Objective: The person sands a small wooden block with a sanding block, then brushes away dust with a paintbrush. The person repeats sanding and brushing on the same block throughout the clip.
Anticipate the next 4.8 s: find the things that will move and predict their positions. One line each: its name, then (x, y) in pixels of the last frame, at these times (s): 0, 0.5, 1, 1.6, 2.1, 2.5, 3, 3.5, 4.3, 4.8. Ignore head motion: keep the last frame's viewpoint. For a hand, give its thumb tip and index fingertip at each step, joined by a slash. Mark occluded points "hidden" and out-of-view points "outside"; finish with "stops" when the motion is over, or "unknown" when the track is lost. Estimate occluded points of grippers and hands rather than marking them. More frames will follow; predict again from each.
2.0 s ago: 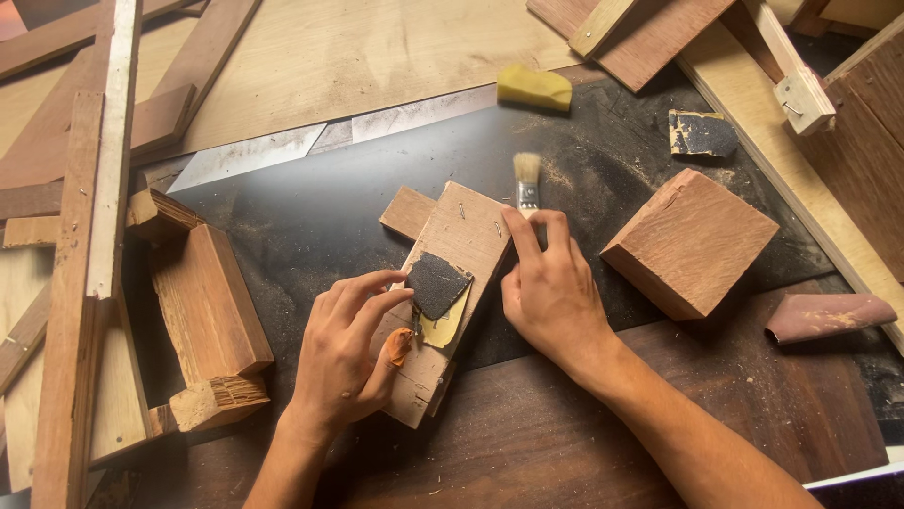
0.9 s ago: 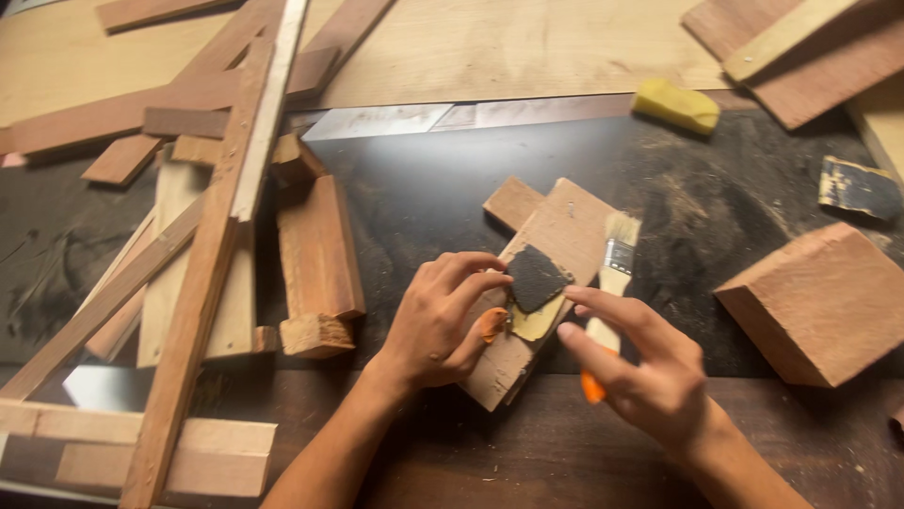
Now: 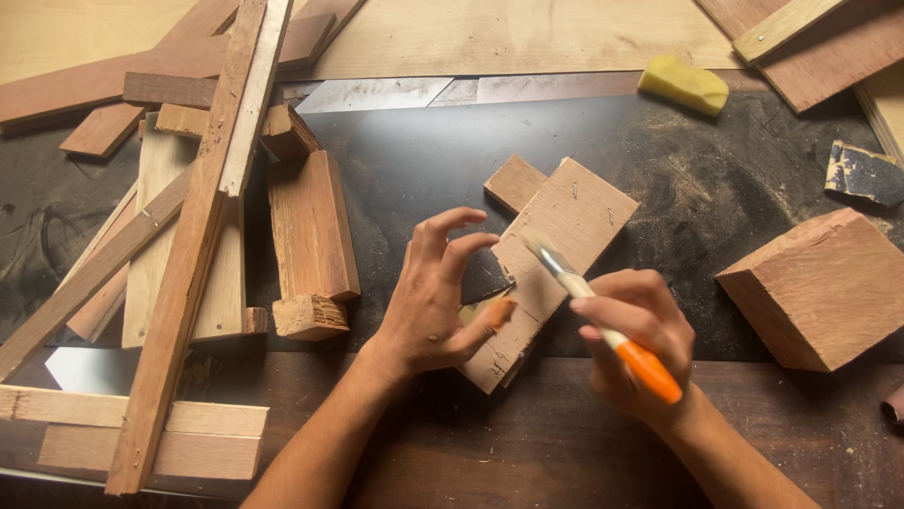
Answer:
orange-tipped paintbrush: (593, 307) (588, 293) (554, 314) (557, 288) (537, 319) (538, 313) (553, 289) (578, 258) (570, 277) (582, 254)
folded black and yellow sandpaper: (483, 280) (473, 256) (455, 209) stops
left hand: (512, 304)/(491, 237) (512, 316)/(487, 229) (461, 272)/(475, 231) (422, 272)/(466, 231) (437, 276)/(473, 235) (436, 276)/(474, 236) (445, 274)/(476, 237) (444, 274)/(475, 237) (454, 275)/(478, 237) (454, 273)/(478, 236)
right hand: (588, 326)/(585, 307) (589, 307)/(579, 292) (558, 326)/(542, 314) (567, 295)/(554, 287) (541, 323)/(527, 317) (546, 317)/(533, 309) (565, 294)/(551, 289) (596, 271)/(583, 260) (584, 275)/(569, 279) (597, 261)/(580, 256)

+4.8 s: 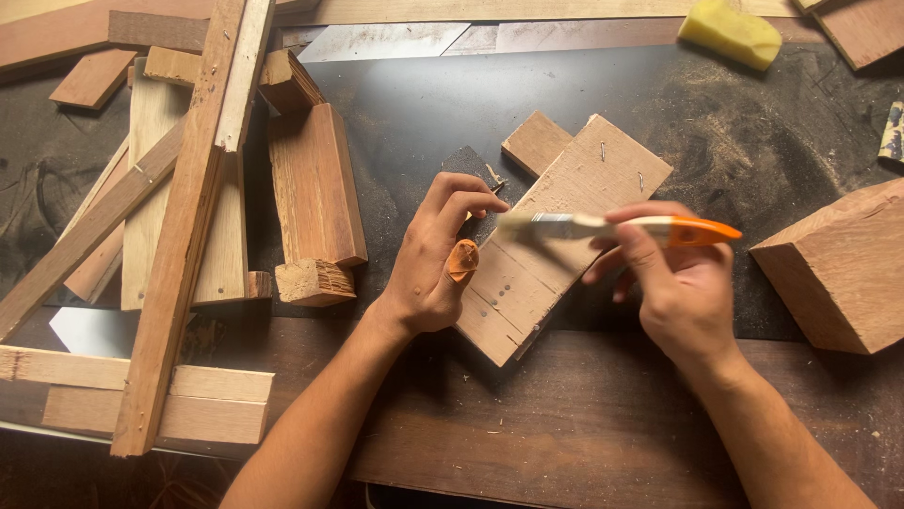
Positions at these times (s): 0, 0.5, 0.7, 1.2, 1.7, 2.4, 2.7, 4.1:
orange-tipped paintbrush: (612, 228) (597, 274) (615, 224) (622, 226) (634, 259) (640, 218) (648, 237) (635, 250)
left hand: (473, 246)/(499, 206) (476, 246)/(499, 206) (476, 243)/(499, 206) (478, 245)/(500, 206) (477, 249)/(502, 207) (473, 247)/(501, 208) (476, 248)/(501, 209) (522, 262)/(499, 212)
right hand: (628, 236)/(609, 230) (608, 265)/(587, 270) (633, 239)/(615, 224) (644, 240)/(624, 232) (646, 230)/(619, 254) (670, 233)/(640, 228) (667, 220)/(631, 223) (665, 228)/(627, 247)

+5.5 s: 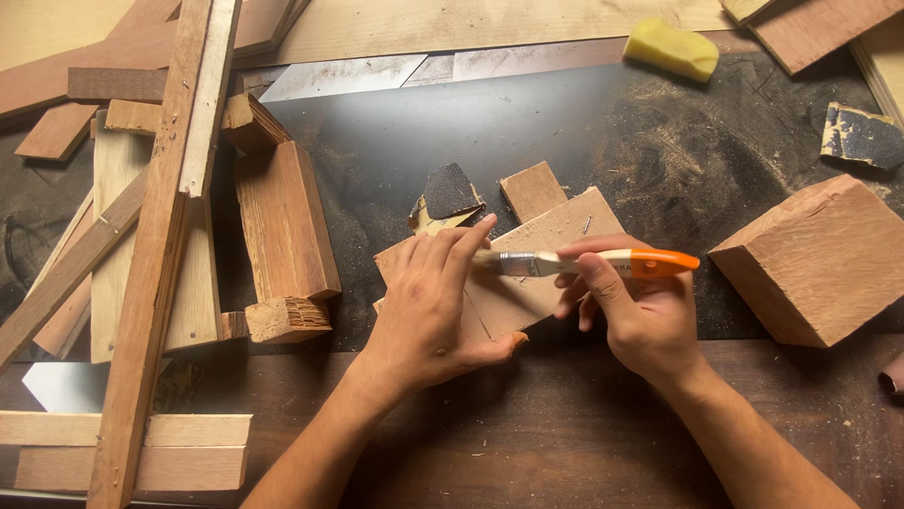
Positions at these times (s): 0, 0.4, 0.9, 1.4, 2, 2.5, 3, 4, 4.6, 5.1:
orange-tipped paintbrush: (579, 263) (582, 285) (586, 281) (586, 275) (588, 285) (587, 280) (583, 260) (596, 273) (588, 254) (597, 279)
flat wooden block with bent nails: (506, 279) (503, 280) (505, 280) (504, 281) (503, 280) (502, 281) (505, 280) (499, 279) (477, 269) (467, 277)
left hand: (516, 339)/(487, 215) (514, 338)/(487, 218) (514, 342)/(487, 219) (517, 344)/(486, 220) (509, 346)/(486, 221) (513, 346)/(485, 221) (515, 345)/(485, 219) (503, 341)/(484, 218) (508, 336)/(470, 208) (490, 328)/(463, 211)
right hand: (589, 266)/(567, 259) (591, 270)/(568, 279) (590, 268)/(566, 278) (595, 267)/(570, 271) (595, 265)/(569, 284) (592, 261)/(567, 276) (598, 261)/(573, 259) (600, 254)/(576, 274) (597, 262)/(572, 255) (597, 252)/(574, 274)

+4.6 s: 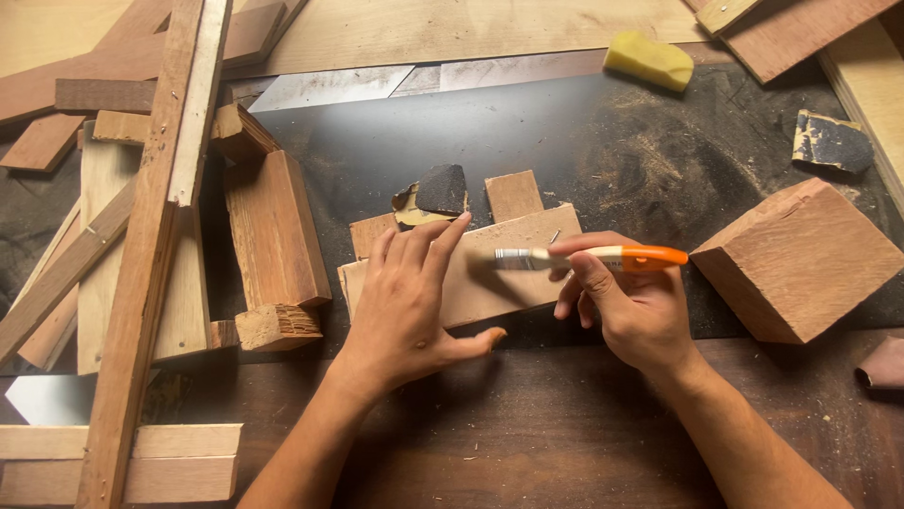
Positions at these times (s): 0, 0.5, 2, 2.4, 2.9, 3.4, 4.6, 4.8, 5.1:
orange-tipped paintbrush: (573, 257) (583, 282) (581, 270) (579, 253) (583, 259) (582, 261) (566, 251) (572, 249) (582, 259)
left hand: (498, 339)/(459, 214) (480, 332)/(452, 218) (493, 335)/(457, 222) stops
right hand: (582, 264)/(558, 259) (581, 255)/(560, 277) (584, 259)/(561, 272) (590, 258)/(567, 254) (588, 251)/(563, 262) (584, 249)/(560, 258) (570, 266)/(552, 252) (584, 258)/(562, 249) (586, 250)/(560, 257)

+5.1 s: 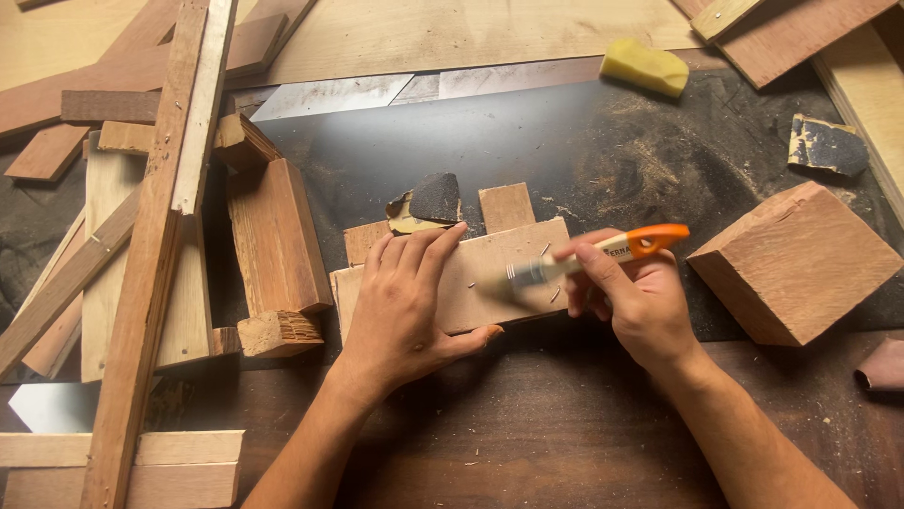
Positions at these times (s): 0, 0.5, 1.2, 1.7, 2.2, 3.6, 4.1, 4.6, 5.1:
orange-tipped paintbrush: (581, 262) (594, 261) (588, 248) (585, 255) (592, 248) (611, 237) (620, 238) (642, 226) (659, 226)
right hand: (584, 252)/(558, 260) (594, 240)/(575, 258) (585, 254)/(571, 253) (580, 259)/(565, 256) (595, 247)/(578, 252) (616, 235)/(593, 243) (600, 244)/(588, 243) (628, 222)/(616, 230) (643, 222)/(633, 232)

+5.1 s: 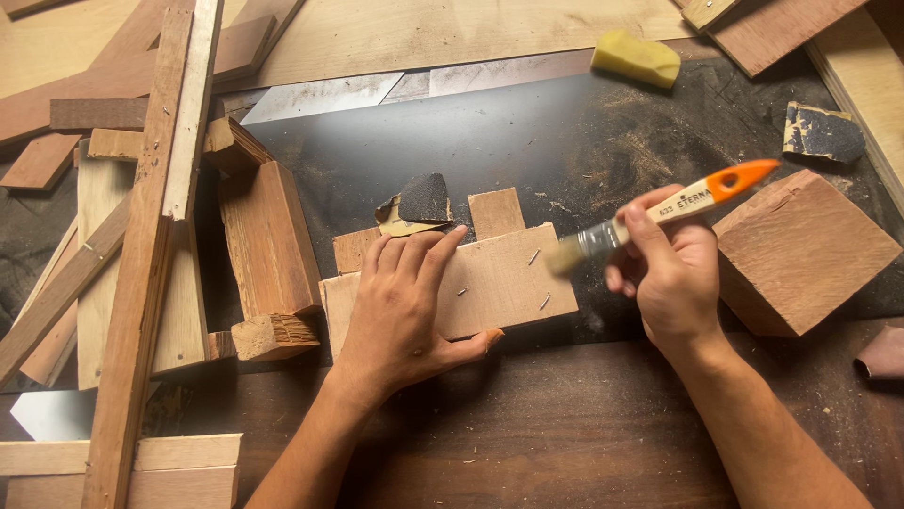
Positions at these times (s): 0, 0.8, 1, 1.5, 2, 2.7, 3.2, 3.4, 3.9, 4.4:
orange-tipped paintbrush: (651, 218) (645, 213) (642, 215) (642, 215) (635, 216) (622, 223) (617, 225) (614, 230) (617, 230) (609, 231)
left hand: (497, 339)/(458, 228) (497, 338)/(456, 228) (498, 339)/(457, 229) (499, 339)/(457, 228) (497, 340)/(454, 229) (496, 339)/(455, 227) (494, 338)/(454, 229) (494, 340)/(454, 229) (501, 365)/(488, 257) (474, 342)/(465, 256)
right hand: (635, 214)/(626, 224) (633, 212)/(618, 219) (628, 212)/(611, 221) (627, 213)/(611, 216) (621, 217)/(602, 218) (602, 229)/(584, 230) (601, 230)/(581, 226) (597, 235)/(577, 234) (596, 235)/(577, 236) (590, 239)/(573, 237)

